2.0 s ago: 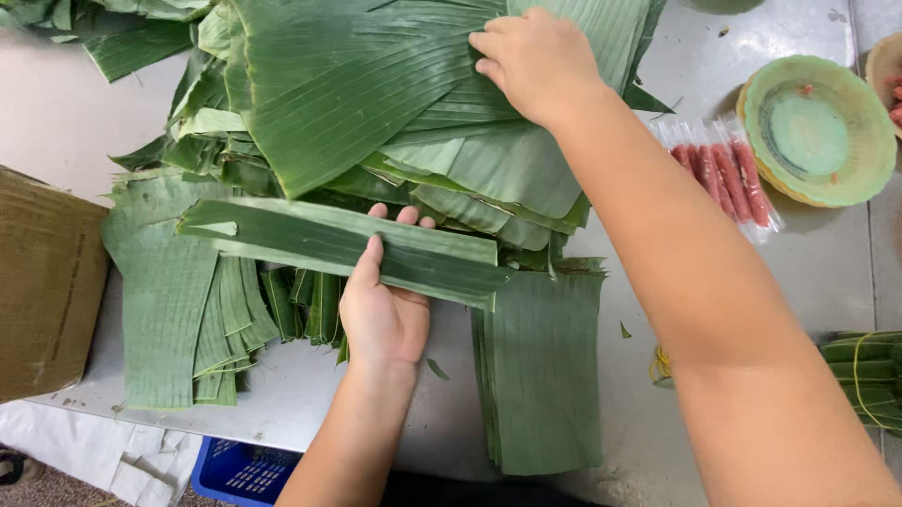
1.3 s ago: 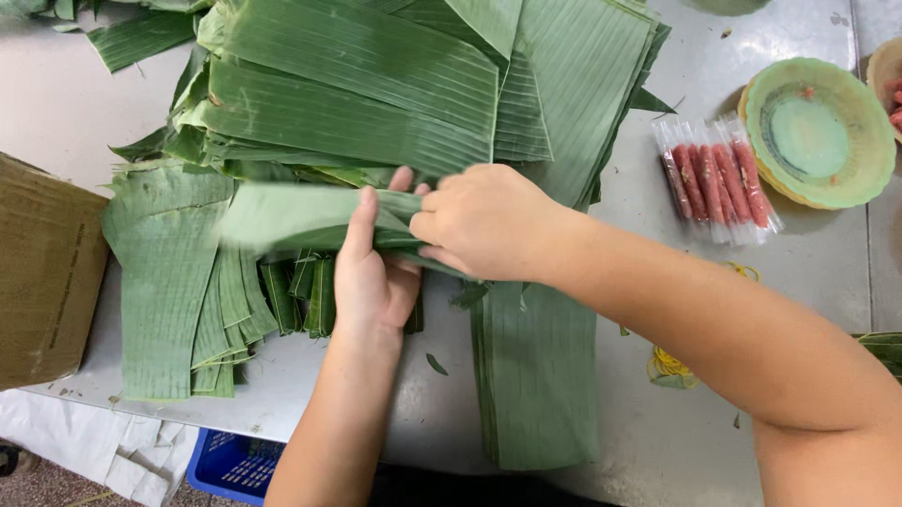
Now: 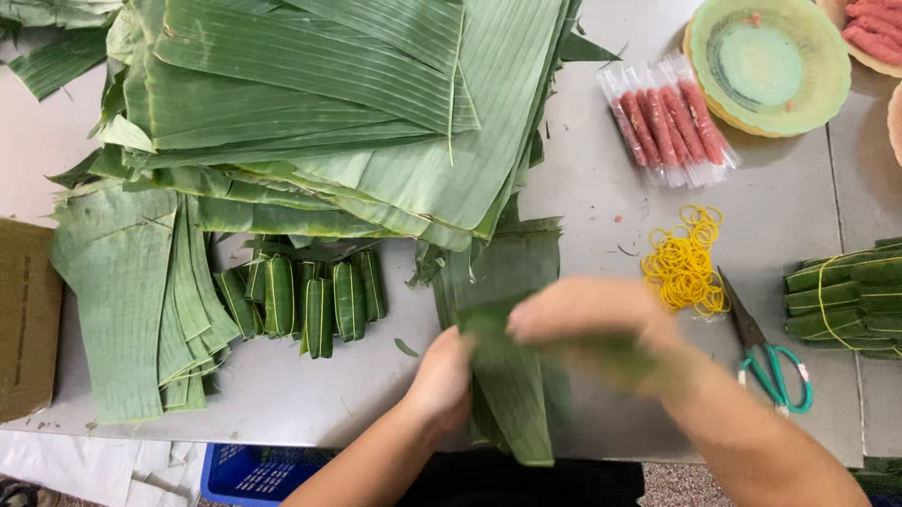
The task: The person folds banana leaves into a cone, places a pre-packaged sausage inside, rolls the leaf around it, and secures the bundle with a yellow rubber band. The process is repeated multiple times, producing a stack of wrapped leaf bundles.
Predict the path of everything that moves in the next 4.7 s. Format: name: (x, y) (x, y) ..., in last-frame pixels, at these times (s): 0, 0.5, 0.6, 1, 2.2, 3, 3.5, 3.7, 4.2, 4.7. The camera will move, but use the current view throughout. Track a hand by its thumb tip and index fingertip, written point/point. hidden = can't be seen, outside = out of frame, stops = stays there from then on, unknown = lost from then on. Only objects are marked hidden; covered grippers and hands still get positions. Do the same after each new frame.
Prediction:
layered banana leaf strips: (510, 369) (516, 372) (536, 419) (495, 378) (504, 312) (501, 306) (508, 305) (508, 309) (495, 295) (498, 338)
banana leaf outer wrapper: (505, 275) (505, 275) (505, 275) (505, 275) (505, 275) (505, 275) (505, 275) (505, 275) (511, 304) (531, 352)
pile of plastic-wrapped sausages: (665, 124) (665, 124) (665, 124) (660, 115) (590, 189) stops
plastic-wrapped sausage: hidden hidden hidden hidden (588, 227) (514, 345) hidden hidden hidden hidden
left hand: (485, 318)/(520, 321) (548, 354)/(562, 353) (559, 391)/(562, 388) (508, 370)/(527, 335) (510, 387)/(509, 357) (490, 355)/(482, 351) (502, 330)/(500, 312) (504, 357)/(509, 334) (501, 431)/(508, 385) (490, 425)/(488, 407)
right hand: (533, 347)/(501, 331) (537, 396)/(539, 352) (534, 369)/(563, 357) (627, 144)/(692, 81) (588, 245)/(607, 234) (535, 353)/(542, 344) (526, 347)/(525, 325) (530, 355)/(527, 325) (528, 323)/(517, 294) (535, 417)/(516, 354)

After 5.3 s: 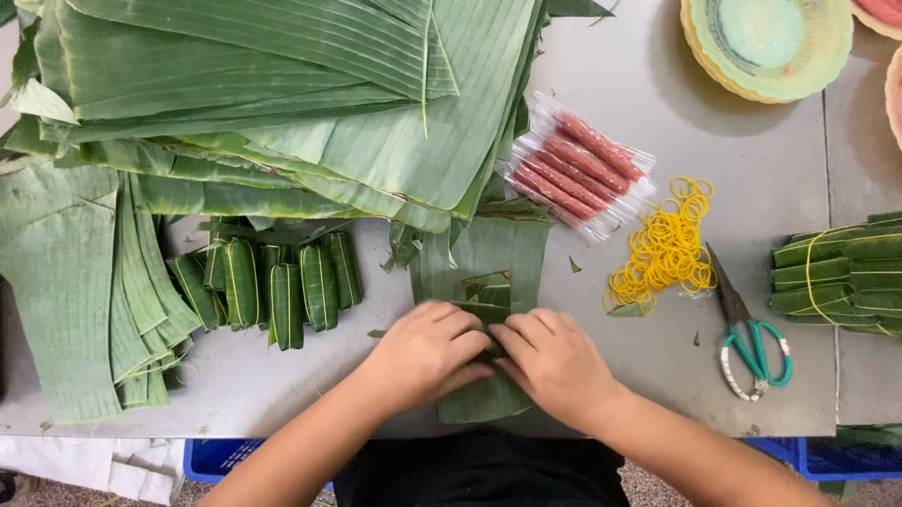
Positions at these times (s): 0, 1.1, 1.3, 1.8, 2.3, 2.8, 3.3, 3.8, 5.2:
banana leaf outer wrapper: (490, 345) (478, 269) (479, 286) (480, 346) (517, 370) (523, 392) (522, 374) (549, 375) (505, 358)
left hand: (480, 358)/(480, 333) (477, 286)/(471, 243) (482, 303)/(465, 261) (507, 350)/(503, 312) (499, 429)/(493, 286) (497, 397)/(533, 332) (515, 384)/(531, 327) (514, 415)/(546, 332) (495, 404)/(488, 295)
right hand: (499, 365)/(495, 328) (489, 289)/(489, 254) (504, 299)/(501, 257) (514, 358)/(511, 300) (513, 407)/(509, 328) (515, 409)/(507, 378) (513, 405)/(512, 359) (558, 351)/(541, 338) (544, 335)/(538, 341)

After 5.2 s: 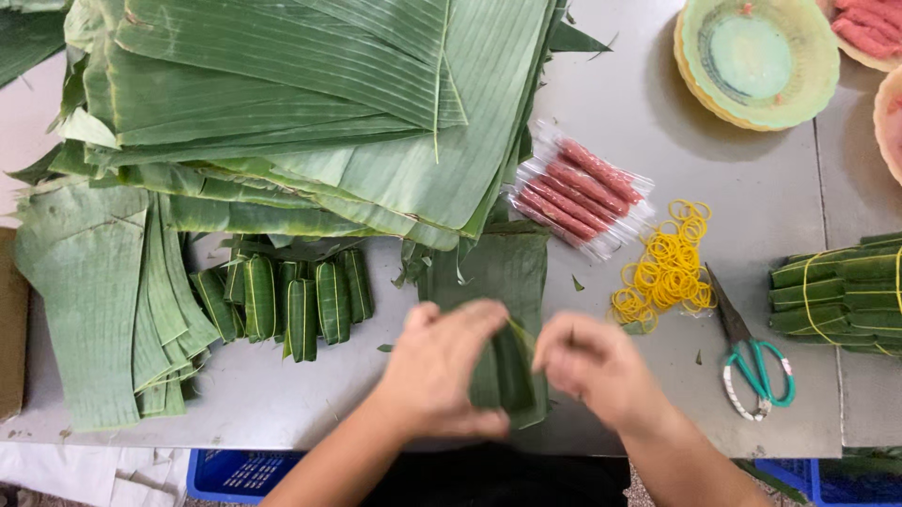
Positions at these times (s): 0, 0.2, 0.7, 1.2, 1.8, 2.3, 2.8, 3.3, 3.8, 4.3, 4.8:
banana leaf outer wrapper: (510, 366) (479, 329) (454, 349) (477, 330) (315, 352) (310, 303) stops
yellow rubber band: (524, 338) (483, 352) (458, 362) (503, 339) hidden hidden hidden hidden hidden hidden hidden
dark green banana leaf piece: hidden hidden hidden hidden hidden hidden hidden (196, 204) (133, 259) (297, 230) (294, 223)
broad banana leaf piece: hidden hidden hidden hidden (318, 65) (303, 44) (309, 73) (316, 108) (542, 9) (432, 211) (444, 224)
left hand: (501, 416)/(493, 308) (489, 393)/(460, 276) (494, 384)/(395, 299) (501, 378)/(456, 276) (339, 397)/(314, 298) (344, 358)/(349, 307) (340, 301)/(330, 247) (284, 257)/(295, 235) (189, 288)/(203, 249) (364, 287)/(385, 258) (401, 290)/(414, 264)
right hand: (547, 347)/(542, 353) (516, 411)/(522, 408) (591, 352)/(530, 333) (508, 385)/(490, 317) (413, 341)/(397, 341) (410, 105)/(418, 20) unknown

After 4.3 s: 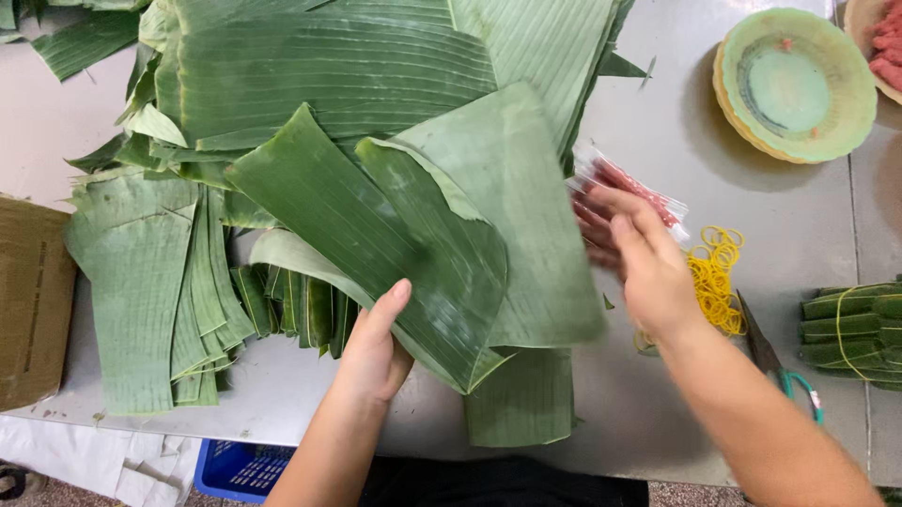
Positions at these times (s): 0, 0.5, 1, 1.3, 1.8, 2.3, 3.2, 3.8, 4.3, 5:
dark green banana leaf piece: (345, 232) (343, 225) (104, 393) (223, 472) (68, 391) outside (270, 227) (35, 291) (358, 207) (97, 329)
broad banana leaf piece: (472, 225) (484, 237) (82, 343) (99, 338) (128, 328) (233, 302) (379, 265) (124, 326) (459, 311) (535, 122)
pale rectangular banana leaf piece: hidden hidden (822, 201) (860, 272) (248, 286) (31, 310) (175, 231) stops
narrow banana leaf strip: hidden hidden (337, 279) (316, 311) (316, 311) (283, 309) (134, 221) outside hidden hidden
left hand: (404, 291)/(421, 267) (437, 298)/(449, 274) (165, 367)/(182, 371) (76, 483)/(114, 454) (189, 374)/(210, 324) (18, 315)/(3, 297) (342, 301)/(364, 262) (6, 273)/(34, 243) (411, 310)/(425, 291) (180, 344)/(202, 337)
right hand: (598, 237)/(573, 217) (553, 284)/(541, 267) (854, 218)/(825, 187) (901, 227)/(883, 203) (361, 327)/(359, 305) (402, 339)/(363, 276) (420, 365)/(414, 337) (339, 408)/(324, 396) (470, 301)/(465, 286) (604, 48)/(595, 33)

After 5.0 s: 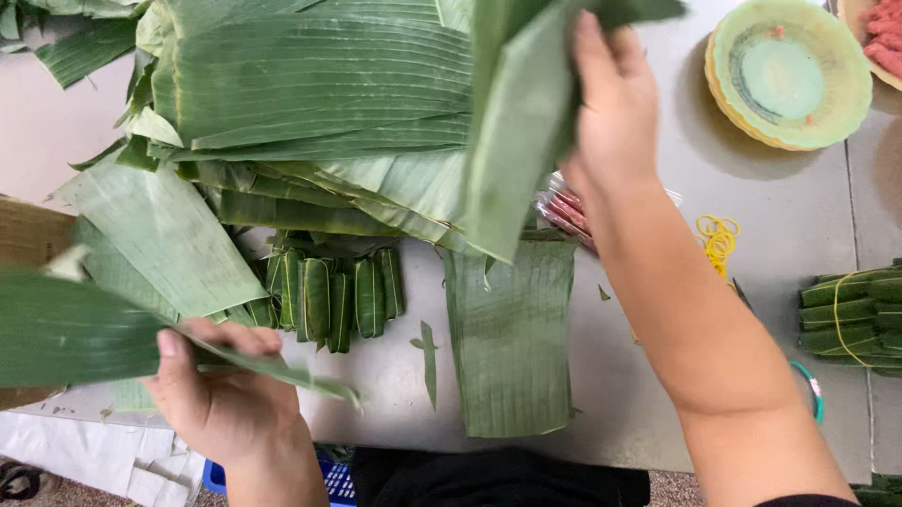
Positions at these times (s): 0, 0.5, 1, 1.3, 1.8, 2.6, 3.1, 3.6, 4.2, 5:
dark green banana leaf piece: (92, 331) (277, 203) (435, 183) (479, 227) (556, 322) (538, 391) (497, 392) (531, 330) (518, 325) (508, 329)
broad banana leaf piece: (521, 113) (544, 111) (486, 368) (477, 345) (541, 383) (517, 348) (542, 351) (567, 353) (548, 340) (537, 325)
plastic-wrapped sausage: hidden hidden hidden hidden hidden (596, 225) (596, 225) (584, 224) (570, 273) (525, 369)
left hand: (175, 344)/(197, 337) (332, 278)/(318, 231) (452, 278)/(479, 265) (451, 294)/(481, 280) (523, 383)/(543, 363) (530, 357)/(541, 350) (153, 343)/(139, 322) (511, 419)/(542, 397) (523, 410)/(521, 359) (478, 369)/(483, 365)
right hand: (587, 34)/(579, 20) (591, 22)/(560, 25) (409, 291)/(408, 207) (481, 315)/(439, 283) (584, 306)/(572, 266) (581, 336)/(576, 335) (592, 377)/(572, 373) (592, 244)/(603, 232) (591, 313)/(587, 306) (553, 379)/(554, 393)

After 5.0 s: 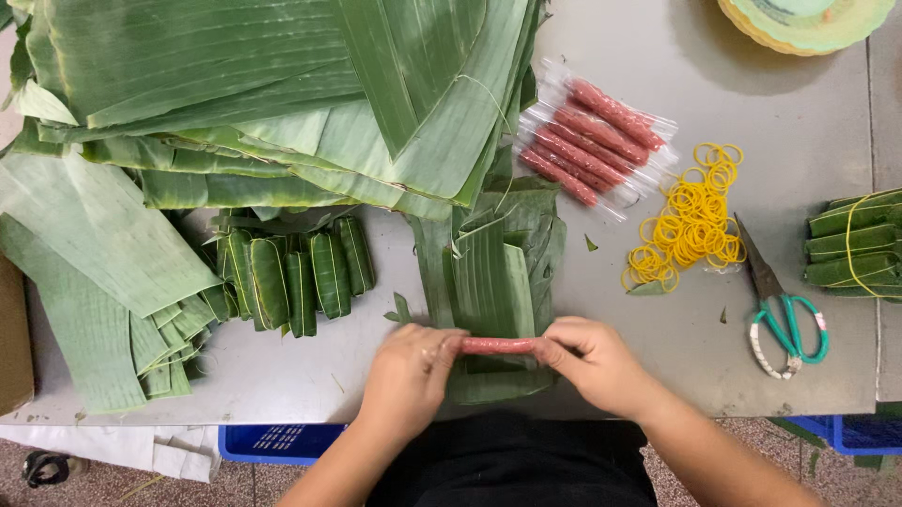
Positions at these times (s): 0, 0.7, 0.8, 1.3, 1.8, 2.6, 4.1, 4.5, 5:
dark green banana leaf piece: (486, 296) (489, 274) (490, 272) (493, 272) (481, 245) (480, 327) hidden hidden hidden
broad banana leaf piece: (517, 289) (520, 268) (521, 266) hidden hidden hidden hidden hidden hidden
banana leaf outer wrapper: (500, 383) (500, 383) (500, 383) (500, 383) (493, 305) (507, 376) (489, 295) (482, 263) (488, 381)
left hand: (455, 341)/(460, 336) (494, 320)/(489, 302) (489, 327)/(488, 306) (479, 313)/(486, 293) (484, 386)/(498, 358) (465, 408)/(475, 386) (478, 314)/(473, 287) (478, 282)/(474, 242) (511, 404)/(517, 341)
right hand: (535, 346)/(539, 358) (522, 333)/(513, 311) (518, 335)/(513, 310) (514, 306)/(506, 277) (503, 275)/(493, 241) (533, 403)/(498, 324) (504, 310)/(494, 278) (492, 279)/(487, 242) (522, 362)/(478, 281)

